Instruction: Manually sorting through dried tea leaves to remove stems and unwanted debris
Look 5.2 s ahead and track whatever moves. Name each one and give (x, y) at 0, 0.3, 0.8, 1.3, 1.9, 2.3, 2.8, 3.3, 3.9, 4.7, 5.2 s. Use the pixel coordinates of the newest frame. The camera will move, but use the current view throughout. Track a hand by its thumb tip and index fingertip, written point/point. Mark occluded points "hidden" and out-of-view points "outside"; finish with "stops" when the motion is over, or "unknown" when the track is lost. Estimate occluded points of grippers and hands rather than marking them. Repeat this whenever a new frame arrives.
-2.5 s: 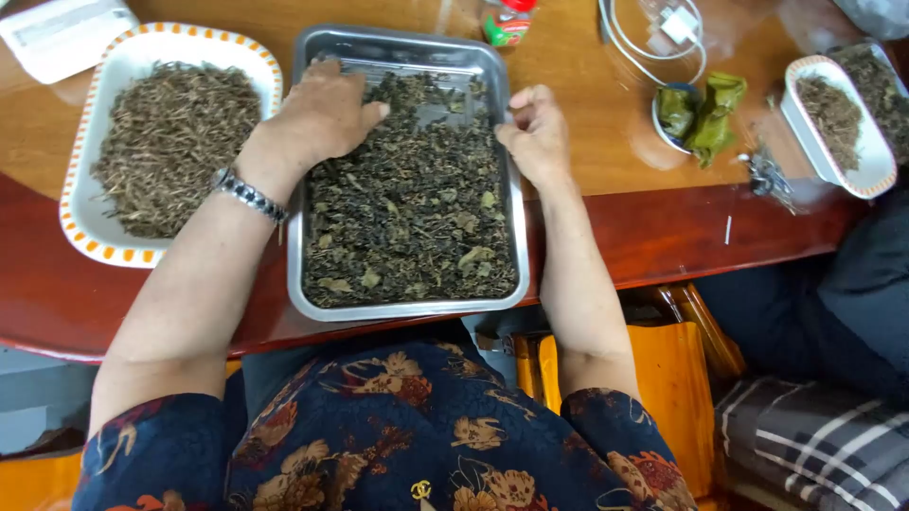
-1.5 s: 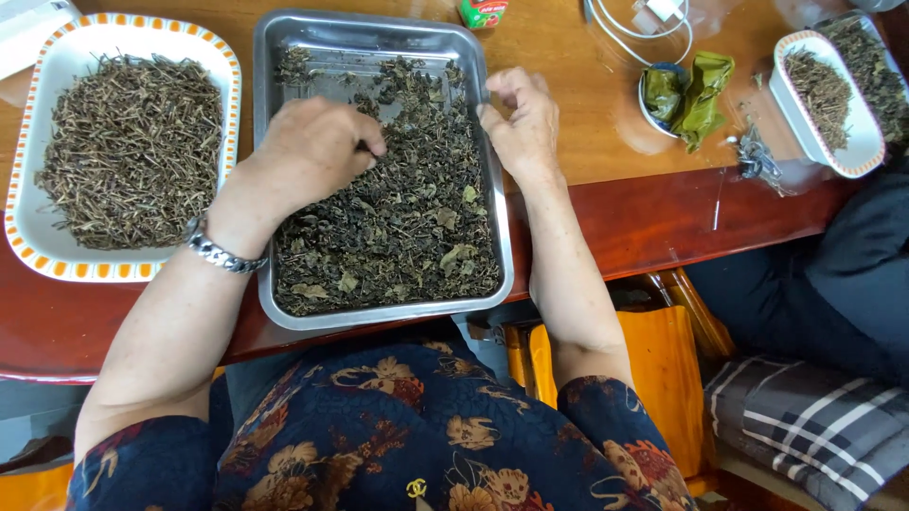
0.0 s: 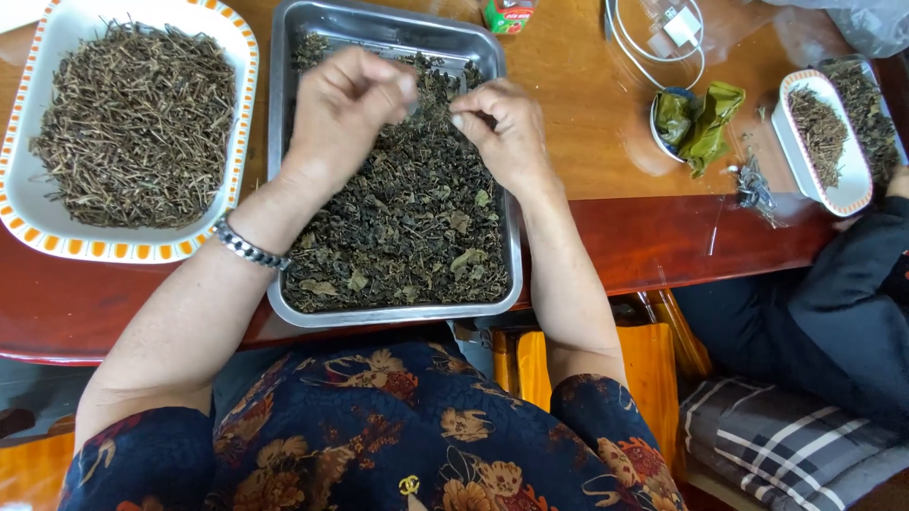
left hand: (410, 83)/(402, 85) (382, 67)/(366, 56) (355, 57)/(349, 33) (357, 59)/(350, 36) (359, 61)/(355, 38) (387, 81)/(388, 60) (444, 145)/(442, 107) (439, 121)/(432, 125) (440, 129)/(437, 119) (430, 130)/(432, 131) (380, 83)/(382, 89)
right hand: (454, 117)/(452, 110) (445, 147)/(443, 143) (460, 115)/(452, 107) (463, 146)/(446, 131) (437, 139)/(432, 134) (450, 127)/(451, 127) (448, 130)/(450, 125) (439, 135)/(439, 135) (441, 137)/(440, 137) (436, 135)/(433, 125) (436, 133)/(439, 135)

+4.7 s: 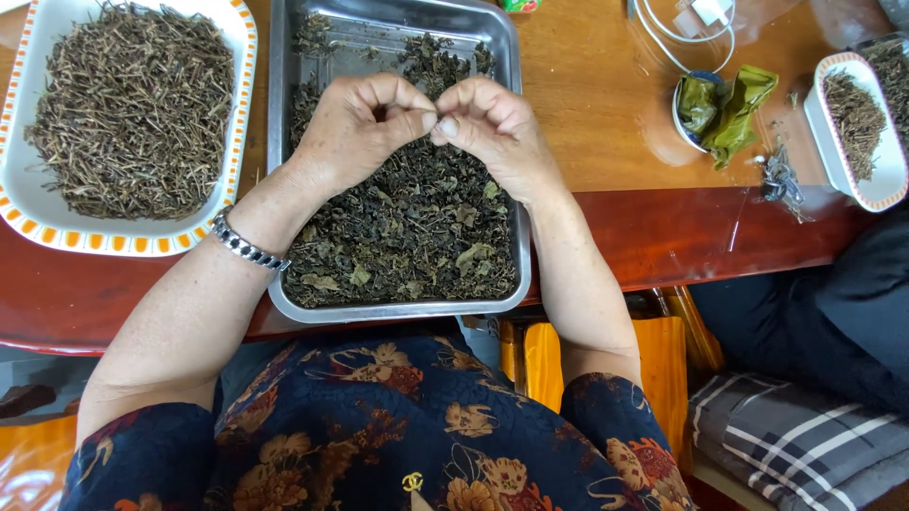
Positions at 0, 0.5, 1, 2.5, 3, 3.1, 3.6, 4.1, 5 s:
left hand: (436, 119)/(438, 120) (383, 68)/(385, 75) (326, 40)/(335, 35) (368, 53)/(363, 45) (417, 90)/(407, 63) (422, 95)/(412, 79) (343, 43)/(354, 46) (336, 46)/(331, 26) (327, 28)/(326, 18)
right hand: (441, 125)/(439, 115) (443, 121)/(446, 124) (372, 193)/(355, 123) (421, 122)/(426, 114) (423, 92)/(421, 93) (424, 94)/(427, 97) (412, 144)/(414, 134) (418, 100)/(424, 97) (397, 132)/(397, 135)

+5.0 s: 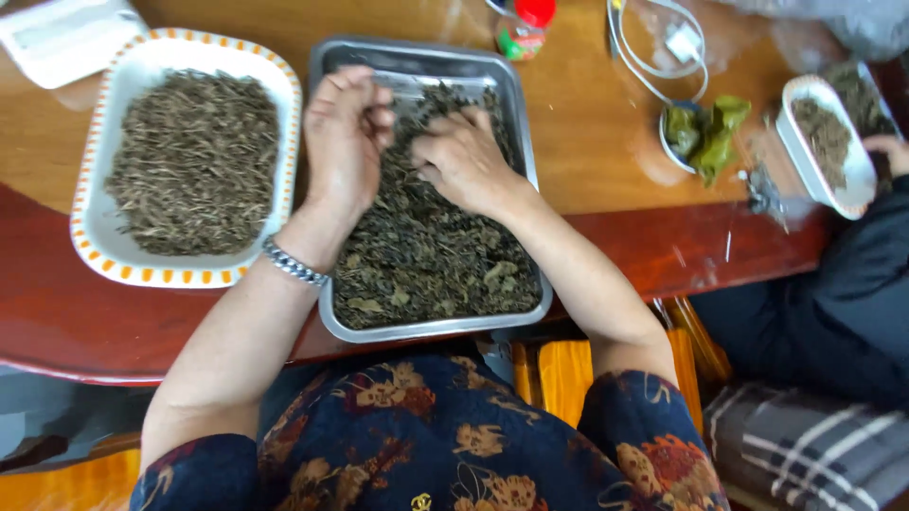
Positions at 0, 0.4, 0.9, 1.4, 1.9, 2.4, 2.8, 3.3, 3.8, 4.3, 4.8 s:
left hand: (368, 84)/(369, 76) (391, 92)/(389, 80) (434, 115)/(430, 98) (435, 117)/(438, 120) (366, 67)/(378, 89) (393, 90)/(388, 91) (372, 79)/(373, 80) (370, 83)/(373, 80) (377, 88)/(379, 86) (382, 92)/(383, 88) (446, 146)/(443, 127)
right hand: (422, 168)/(423, 171) (424, 149)/(420, 150) (432, 133)/(433, 128) (435, 135)/(436, 138) (442, 174)/(439, 170) (471, 126)/(463, 124) (456, 182)/(445, 181) (404, 146)/(406, 146) (425, 168)/(419, 169) (441, 150)/(437, 154) (434, 150)/(440, 157)

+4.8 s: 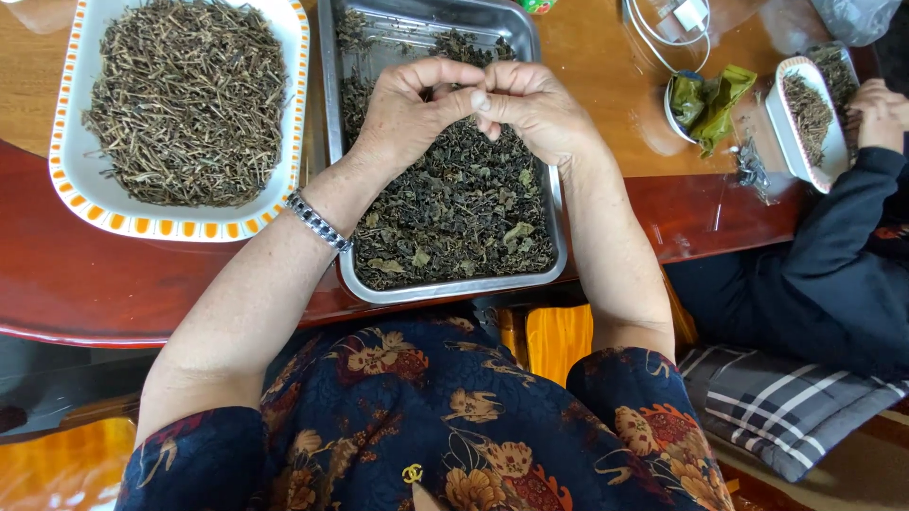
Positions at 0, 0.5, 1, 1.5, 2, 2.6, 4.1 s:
left hand: (482, 96)/(480, 76) (422, 33)/(422, 29) (421, 39)/(422, 28) (424, 43)/(426, 30) (425, 44)/(426, 32) (426, 46)/(428, 32) (496, 117)/(497, 112)
right hand: (470, 101)/(475, 108) (502, 89)/(500, 79) (480, 108)/(478, 103) (493, 85)/(500, 94) (526, 82)/(530, 82) (479, 112)/(477, 115) (490, 116)/(494, 115)

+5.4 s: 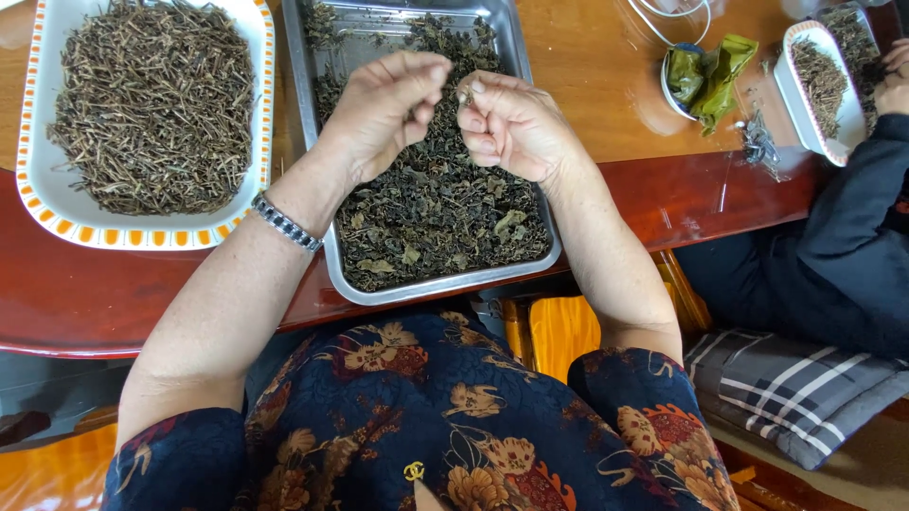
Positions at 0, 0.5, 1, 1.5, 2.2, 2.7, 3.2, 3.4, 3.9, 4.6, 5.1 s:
small bunch of tea stems: hidden hidden hidden hidden (357, 65) (363, 74) (367, 77) (367, 77) (371, 77) (391, 104) (394, 80)
left hand: (445, 76)/(445, 68) (451, 84)/(450, 86) (435, 61)/(437, 63) (353, 13)/(346, 1) (359, 22)/(361, 7) (375, 28)/(375, 20) (380, 29)/(379, 23) (382, 31)/(381, 23) (385, 31)/(385, 25) (406, 39)/(433, 63) (385, 9)/(428, 31)
right hand: (469, 90)/(465, 100) (460, 80)/(446, 98) (452, 82)/(462, 98) (410, 93)/(410, 99) (444, 93)/(445, 93) (440, 132)/(433, 131) (446, 122)/(456, 126) (455, 119)/(465, 124) (452, 207)/(461, 210) (484, 106)/(482, 114) (449, 98)/(440, 33)

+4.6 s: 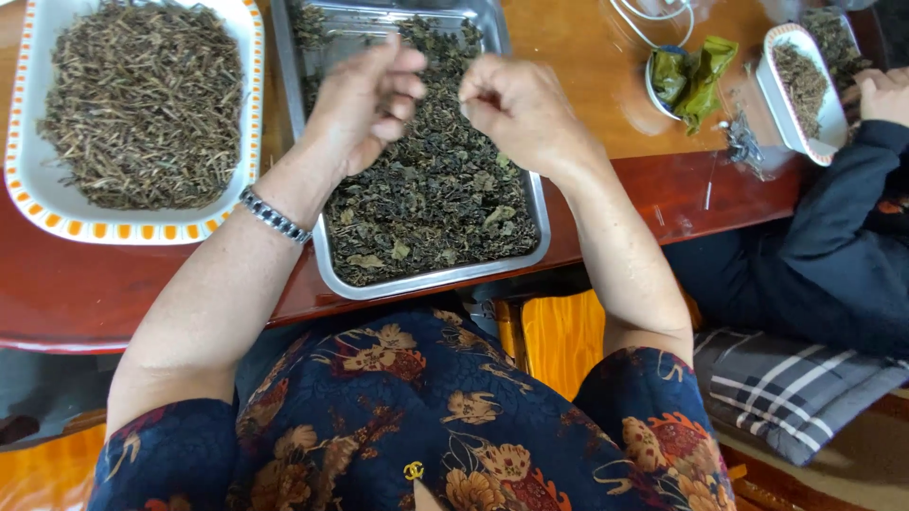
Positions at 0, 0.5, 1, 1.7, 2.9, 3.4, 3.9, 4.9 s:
small bunch of tea stems: (381, 102) (383, 78) hidden hidden hidden hidden hidden hidden
left hand: (394, 39)/(422, 62) (374, 9)/(416, 31) unknown
right hand: (471, 104)/(469, 112) (435, 94)/(426, 31) (512, 176)/(515, 145) (538, 181)/(548, 159) (531, 157)/(534, 153) stops

